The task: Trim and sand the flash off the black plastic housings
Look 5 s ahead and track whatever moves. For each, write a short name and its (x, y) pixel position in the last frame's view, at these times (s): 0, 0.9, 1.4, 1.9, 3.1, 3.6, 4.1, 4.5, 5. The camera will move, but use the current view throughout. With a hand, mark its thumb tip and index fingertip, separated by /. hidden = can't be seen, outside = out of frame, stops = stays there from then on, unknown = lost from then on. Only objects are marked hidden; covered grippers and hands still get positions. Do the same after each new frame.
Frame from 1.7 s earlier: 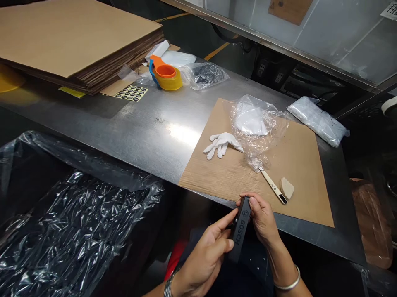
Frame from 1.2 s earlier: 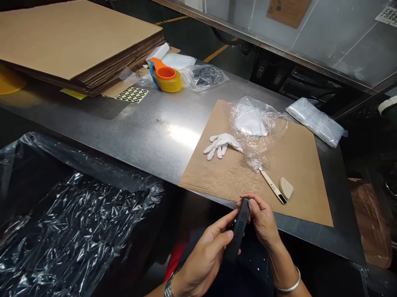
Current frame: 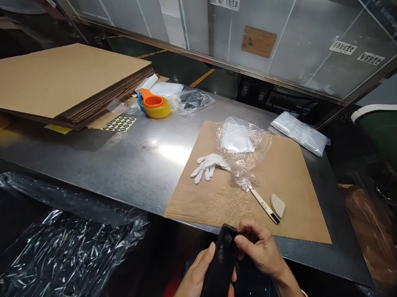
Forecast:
black plastic housing: (222, 260) (227, 225) (232, 196) (232, 193) (231, 200) stops
small clear plastic bag: hidden hidden (236, 139) (237, 139) (250, 169) (250, 152) (255, 151) (248, 173) (221, 177)
right hand: (236, 240)/(237, 240) (236, 207)/(239, 212) (237, 144)/(238, 142) (244, 142)/(244, 141) (257, 159)/(253, 162) (249, 148)/(248, 146) (265, 145)/(262, 144) (251, 165)/(258, 171) (239, 196)/(240, 195)

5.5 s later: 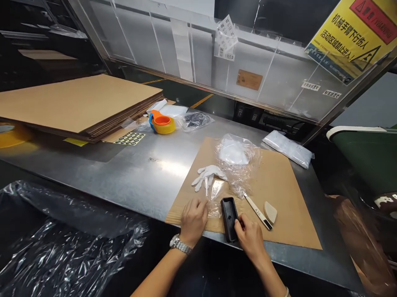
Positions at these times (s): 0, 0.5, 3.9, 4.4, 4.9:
black plastic housing: (230, 219) (223, 241) hidden hidden hidden
left hand: (205, 206)/(209, 203) (211, 211)/(215, 210) unknown
right hand: (236, 221)/(237, 227) (229, 237)/(227, 246) (219, 250)/(212, 242) outside outside

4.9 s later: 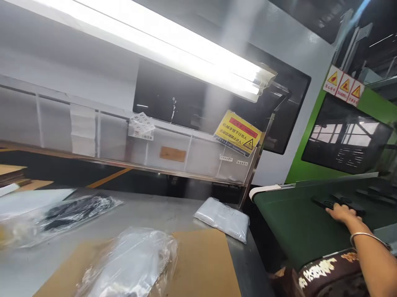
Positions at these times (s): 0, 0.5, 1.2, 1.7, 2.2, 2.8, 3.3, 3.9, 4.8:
black plastic housing: (325, 204) outside hidden hidden hidden hidden hidden hidden hidden
right hand: (330, 205)/(333, 205) outside unknown

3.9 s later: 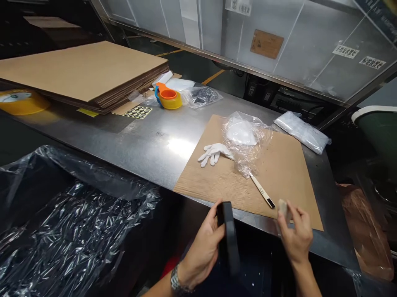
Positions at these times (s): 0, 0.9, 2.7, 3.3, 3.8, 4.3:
black plastic housing: (228, 238) (219, 229) (203, 220) (203, 220) (202, 219) (191, 220)
beige sanding block: (284, 210) (283, 197) stops
cream-handled trimming knife: (261, 189) (259, 186) (218, 276) (217, 277) (215, 277) (221, 264)
left hand: (230, 219)/(227, 204) (209, 205)/(226, 212) (189, 201)/(197, 191) (188, 203)/(196, 191) (186, 205)/(194, 191) (171, 212)/(182, 194)
right hand: (279, 214)/(286, 203) (260, 188)/(260, 190) (211, 266)/outside (210, 268)/(211, 296) (208, 266)/(207, 296) (225, 266)/(221, 257)

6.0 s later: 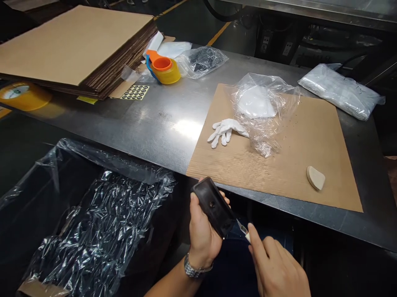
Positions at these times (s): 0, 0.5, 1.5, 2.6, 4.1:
black plastic housing: (214, 206) (219, 209) (223, 211) (228, 212) (247, 245)
cream-handled trimming knife: (249, 239) (251, 247) (257, 249) (257, 246) (287, 172)
left hand: (196, 192)/(215, 186) (203, 191)/(222, 188) (212, 189)/(223, 181) (217, 191)/(225, 181) (249, 209)/(271, 243)
right hand: (259, 249)/(251, 226) (258, 256)/(251, 234) (262, 253)/(255, 233) (260, 247)/(260, 252) (253, 215)/(247, 203)

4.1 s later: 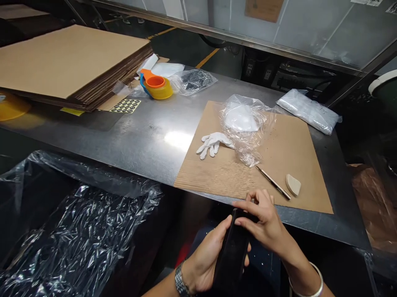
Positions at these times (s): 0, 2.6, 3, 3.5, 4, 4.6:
black plastic housing: (231, 252) hidden (239, 179) stops
small clear plastic bag: hidden (239, 117) (249, 133) (239, 166) (234, 177) (230, 173)
right hand: (236, 220)/(230, 209) (244, 117)/(244, 117) (260, 119)/(255, 130) (264, 145)/(248, 156) (250, 161)/(250, 169) (239, 164)/(245, 172)

